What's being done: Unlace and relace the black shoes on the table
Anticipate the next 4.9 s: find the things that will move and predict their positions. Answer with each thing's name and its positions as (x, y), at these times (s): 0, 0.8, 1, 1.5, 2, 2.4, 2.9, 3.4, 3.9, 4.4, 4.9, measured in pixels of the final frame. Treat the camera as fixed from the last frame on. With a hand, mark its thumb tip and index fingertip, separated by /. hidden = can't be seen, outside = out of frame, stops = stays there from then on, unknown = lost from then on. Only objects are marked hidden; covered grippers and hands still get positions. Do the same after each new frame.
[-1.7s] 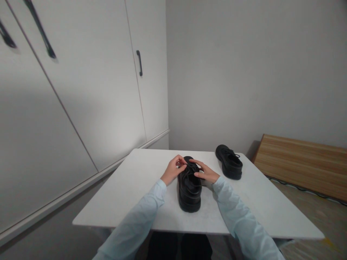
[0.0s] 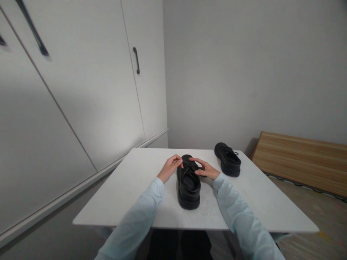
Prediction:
black shoelace: (188, 167) (187, 165) (186, 167) (188, 166) (191, 166) (192, 166) (192, 166) (192, 165) (194, 165) stops
right hand: (195, 173)/(190, 160) (194, 173)/(190, 160) (195, 173)/(190, 161) (195, 171)/(194, 165) (196, 163)/(195, 166) (194, 167)/(195, 167) (194, 164)/(195, 165) (195, 164)/(195, 159) (197, 162)/(198, 157) (199, 163)/(197, 161) (196, 167)/(199, 167)

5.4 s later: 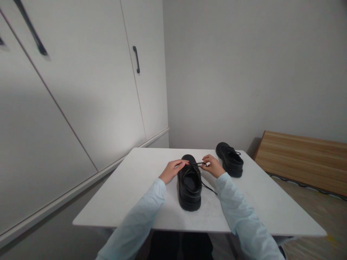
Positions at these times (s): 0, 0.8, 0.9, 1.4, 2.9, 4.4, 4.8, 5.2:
black shoelace: (198, 165) (199, 163) (199, 163) (198, 162) (189, 166) (187, 166) stops
left hand: (185, 163)/(189, 164) (185, 164)/(189, 165) (185, 164)/(189, 165) (186, 166)/(189, 165) (185, 162)/(184, 164) (181, 161)/(179, 161) (185, 167)/(184, 163) (180, 165)/(179, 162)
right hand: (201, 166)/(203, 167) (207, 155)/(209, 155) (207, 155)/(211, 156) (208, 156)/(209, 154) (194, 176)/(190, 162) (194, 176)/(190, 162) unknown

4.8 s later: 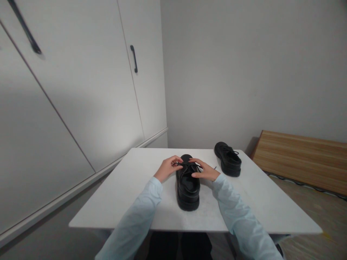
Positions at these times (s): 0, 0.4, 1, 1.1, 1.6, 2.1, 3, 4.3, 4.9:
black shoelace: (185, 165) (183, 165) (181, 163) (181, 163) (179, 162) (179, 163) (191, 166) (195, 165) (196, 165)
left hand: (183, 167)/(182, 162) (178, 165)/(178, 162) (170, 160)/(170, 158) (168, 159)/(169, 157) (165, 157)/(167, 155) (161, 157)/(166, 152) (182, 167)/(182, 162) (186, 175)/(186, 158) (186, 176)/(186, 158)

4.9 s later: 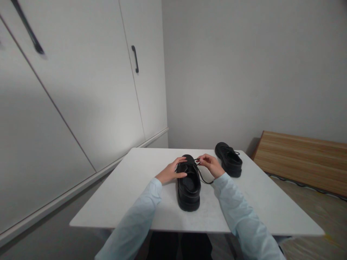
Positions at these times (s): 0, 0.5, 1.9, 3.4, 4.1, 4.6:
right hand: (199, 160)/(200, 161) (201, 158)/(202, 159) (205, 157)/(206, 157) (205, 156)/(207, 157) (209, 161)/(204, 154) (194, 174)/(192, 161)

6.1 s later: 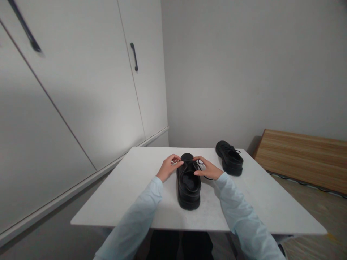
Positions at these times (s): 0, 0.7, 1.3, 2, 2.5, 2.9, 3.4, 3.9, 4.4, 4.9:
black shoelace: (189, 162) (188, 163) (187, 162) (186, 162) (184, 162) (177, 157) (174, 153) stops
left hand: (183, 162)/(181, 161) (182, 161)/(181, 162) (181, 161)/(178, 156) (182, 164)/(180, 161) (180, 165)/(179, 162) (176, 157)/(172, 153) (171, 153)/(167, 148) (171, 153)/(168, 149) (169, 152)/(170, 150) (168, 151)/(169, 150)

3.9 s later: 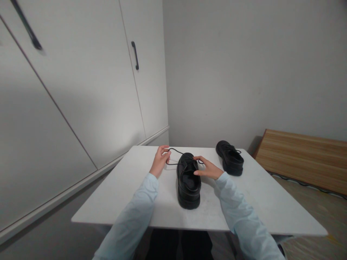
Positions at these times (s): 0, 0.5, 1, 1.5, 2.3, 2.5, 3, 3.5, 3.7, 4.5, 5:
black shoelace: (173, 152) (173, 152) (173, 152) (173, 152) (190, 162) (190, 162) (190, 164) (201, 156) (204, 157) (202, 163) (200, 162)
left hand: (171, 152)/(168, 148) (170, 152)/(170, 150) (168, 150)/(169, 149) (166, 150)/(167, 148) (185, 163)/(186, 163) (186, 163)/(187, 164) (187, 166)/(188, 165) (184, 160)/(184, 158) (182, 159)/(183, 158) (183, 162)/(183, 160) (182, 162)/(182, 162)
right hand: (194, 173)/(193, 160) (194, 173)/(193, 160) (194, 173)/(193, 160) (194, 173)/(193, 160) (196, 161)/(190, 154) (194, 163)/(188, 157) (190, 168)/(188, 163) (204, 153)/(202, 151) (210, 149)/(209, 149) (204, 165)/(202, 165) (195, 161)/(194, 153)

